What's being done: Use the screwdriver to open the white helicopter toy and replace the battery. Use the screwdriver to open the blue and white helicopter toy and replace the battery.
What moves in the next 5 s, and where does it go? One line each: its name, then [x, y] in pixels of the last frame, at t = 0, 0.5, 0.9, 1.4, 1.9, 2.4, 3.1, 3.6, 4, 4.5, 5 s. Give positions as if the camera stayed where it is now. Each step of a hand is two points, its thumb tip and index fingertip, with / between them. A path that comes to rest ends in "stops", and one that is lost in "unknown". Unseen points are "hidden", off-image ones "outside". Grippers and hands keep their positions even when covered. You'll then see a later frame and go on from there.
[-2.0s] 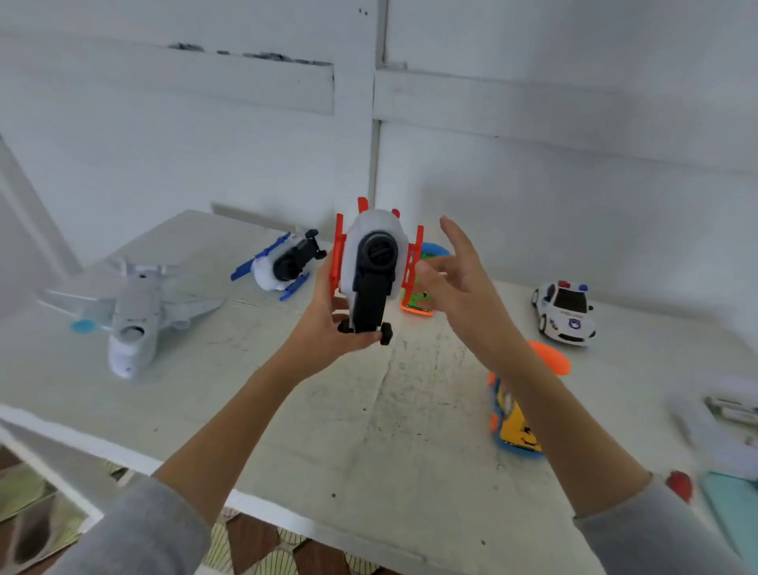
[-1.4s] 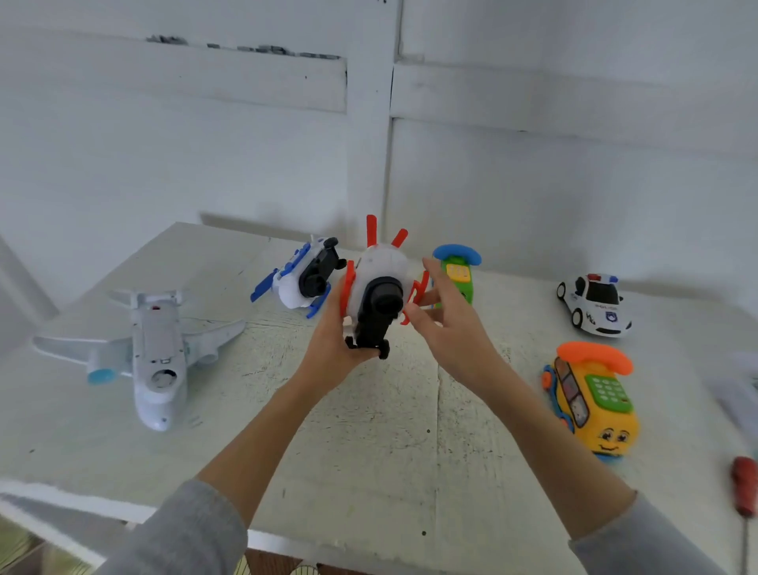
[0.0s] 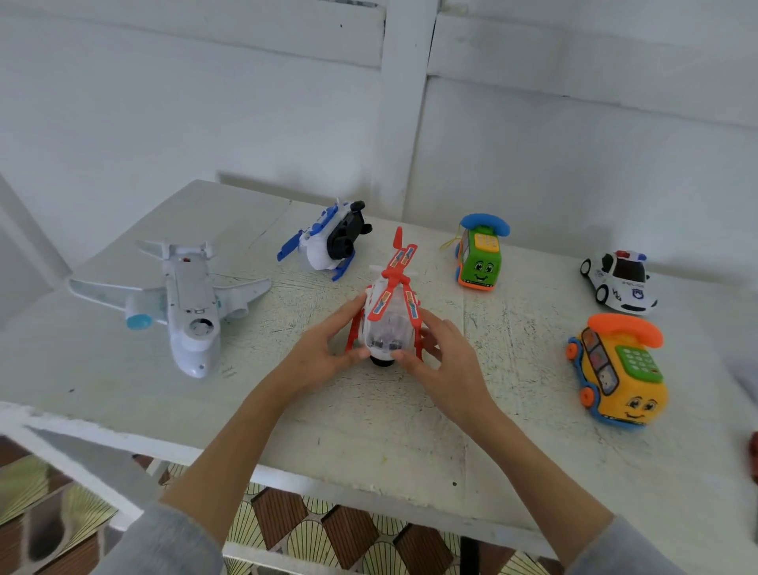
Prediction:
blue and white toy helicopter: [332, 237] [332, 237] [332, 237] [334, 231] [328, 194] [435, 120] outside outside outside [752, 325] [733, 326]
red-handled screwdriver: [754, 462] [754, 462] [754, 462] [754, 462] [754, 462] [754, 462] [754, 462] [754, 462] [754, 462] [754, 462] [751, 481]
left hand: [373, 348]/[364, 291] [370, 353]/[364, 295] [342, 269]/[313, 240] [353, 243]/[303, 223] [328, 183]/[292, 174] [439, 74]/[403, 48] outside outside outside outside outside/[742, 306]
right hand: [391, 346]/[412, 303] [388, 351]/[408, 311] [441, 235]/[436, 226] [364, 217]/[347, 205] [361, 187]/[342, 169] [470, 130]/[455, 73] outside outside outside outside [755, 481]/[743, 468]

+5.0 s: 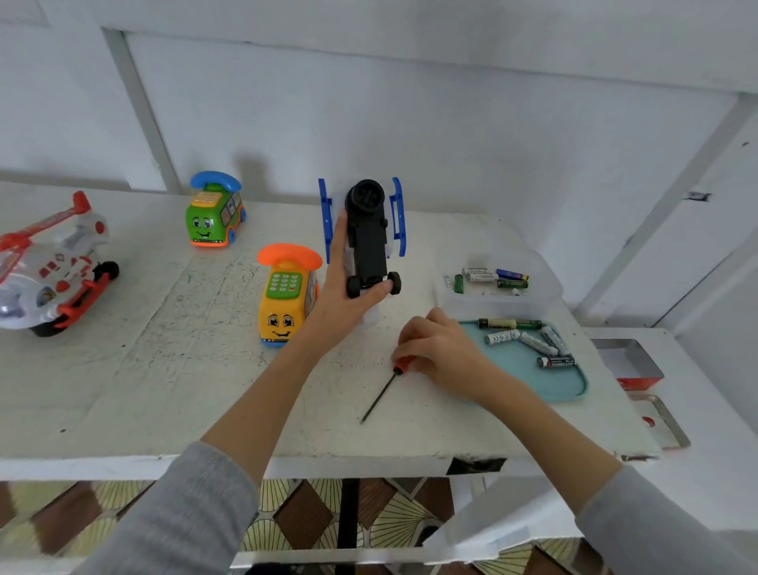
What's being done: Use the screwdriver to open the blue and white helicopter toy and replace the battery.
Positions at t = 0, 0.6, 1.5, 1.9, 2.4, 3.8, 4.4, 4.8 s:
red-handled screwdriver: [397, 371] [441, 292] [439, 300] [436, 284] [436, 286] [429, 281] [427, 284] [433, 280]
right hand: [407, 371]/[393, 362] [443, 304]/[447, 294] [439, 297]/[439, 300] [458, 267]/[451, 271] [444, 274]/[450, 281] [428, 281]/[433, 268] [430, 258]/[435, 255] [428, 259]/[438, 247]

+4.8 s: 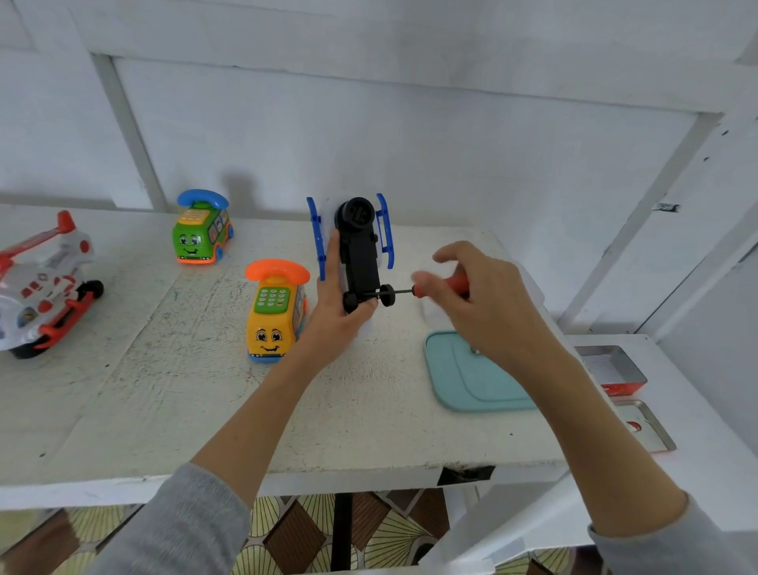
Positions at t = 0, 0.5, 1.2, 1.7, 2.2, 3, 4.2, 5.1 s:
red-handled screwdriver: [417, 290] [416, 291] [422, 293] [423, 295] [425, 298] [435, 309] [414, 322] [419, 288]
left hand: [377, 299]/[339, 227] [376, 298]/[339, 228] [372, 300]/[343, 232] [373, 299]/[348, 231] [372, 299]/[350, 230] [374, 300]/[356, 228] [361, 286]/[340, 228] [363, 274]/[342, 218]
right hand: [412, 270]/[422, 259] [412, 272]/[420, 256] [428, 296]/[430, 274] [418, 293]/[433, 285] [419, 290]/[431, 291] [440, 308]/[429, 304] [419, 327]/[414, 323] [422, 294]/[417, 290]

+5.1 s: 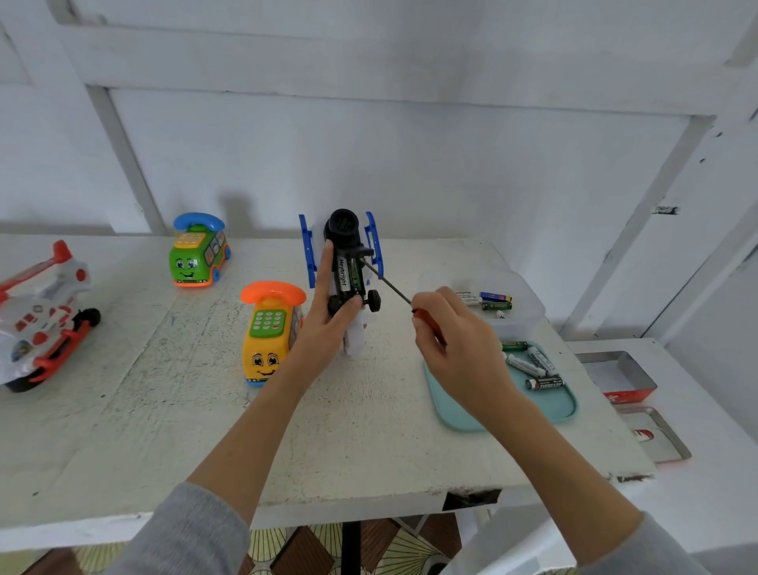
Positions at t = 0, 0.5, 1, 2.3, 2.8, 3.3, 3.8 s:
blue and white toy helicopter: [345, 262] [350, 260] [364, 264] [421, 228] [445, 222] [451, 221] [464, 224]
red-handled screwdriver: [415, 308] [433, 311] [420, 280] [475, 293] [489, 285] [516, 240] [526, 236]
green and black battery: [354, 275] [360, 272] [371, 277] [429, 242] [452, 232] [457, 232] [467, 238]
white and black battery: [343, 275] [349, 273] [360, 276] [419, 241] [441, 231] [447, 230] [459, 234]
left hand: [358, 294]/[334, 239] [362, 292]/[344, 238] [374, 295]/[356, 241] [423, 259]/[421, 200] [441, 249]/[452, 199] [445, 243]/[467, 198] [450, 246]/[482, 206]
right hand: [417, 314]/[413, 310] [436, 317]/[434, 311] [424, 287]/[421, 282] [479, 295]/[473, 292] [492, 288]/[488, 284] [519, 242]/[520, 234] [529, 235]/[527, 232]

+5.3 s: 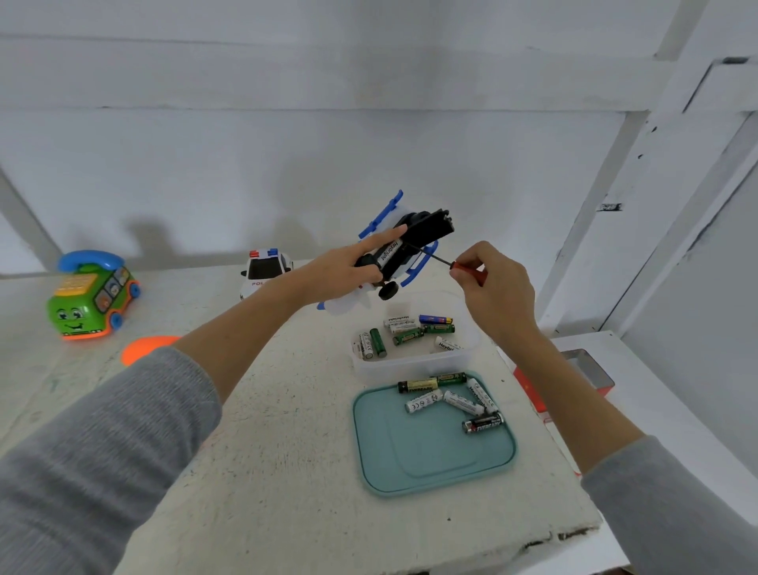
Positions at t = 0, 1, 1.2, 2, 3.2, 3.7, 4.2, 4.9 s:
blue and white toy helicopter: [388, 247] [394, 256] [398, 253] [396, 246] [399, 256] [400, 256] [404, 259] [418, 250]
red-handled screwdriver: [452, 266] [469, 300] [443, 302] [432, 301] [451, 268] [457, 263] [475, 273] [476, 268]
white and black battery: [388, 253] hidden hidden hidden hidden [395, 267] [401, 271] [413, 261]
left hand: [376, 270]/[405, 226] [382, 280]/[412, 239] [386, 281]/[413, 235] [389, 272]/[407, 217] [386, 279]/[414, 229] [384, 277]/[416, 231] [391, 281]/[426, 241] [399, 270]/[436, 230]
right hand: [458, 267]/[458, 267] [472, 299]/[472, 304] [447, 302]/[447, 307] [443, 299]/[440, 313] [465, 267]/[462, 275] [461, 256]/[470, 267] [479, 267]/[485, 276] [483, 260]/[487, 270]

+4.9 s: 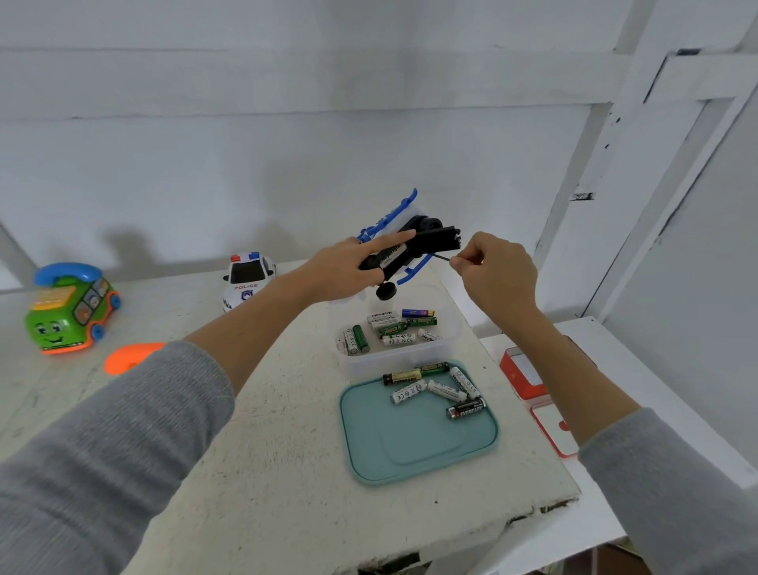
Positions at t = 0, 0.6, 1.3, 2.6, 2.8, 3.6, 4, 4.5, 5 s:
blue and white toy helicopter: [396, 245] [390, 250] [291, 258] [229, 320] [229, 322] [242, 322] [242, 322] stops
red-handled screwdriver: [451, 260] [461, 281] [354, 373] [266, 492] stops
white and black battery: [392, 256] [388, 331] [388, 331] [388, 331] [388, 331] hidden hidden hidden hidden
white battery: [409, 391] [409, 391] [409, 391] [409, 390] [408, 399] [266, 319] [254, 330] stops
left hand: [379, 266]/[412, 225] [376, 268]/[409, 236] [286, 291]/[281, 231] [237, 360]/[208, 302] [238, 360]/[208, 302] [250, 364]/[224, 308] [254, 365]/[230, 305] [261, 364]/[238, 303] [259, 363]/[232, 303]
right hand: [458, 252]/[462, 261] [467, 275]/[472, 283] [362, 368]/[360, 371] [426, 397]/[400, 380] [418, 413]/[404, 404] [281, 320]/[269, 302] [263, 322]/[254, 307] [266, 337]/[262, 342] [258, 341]/[254, 334]

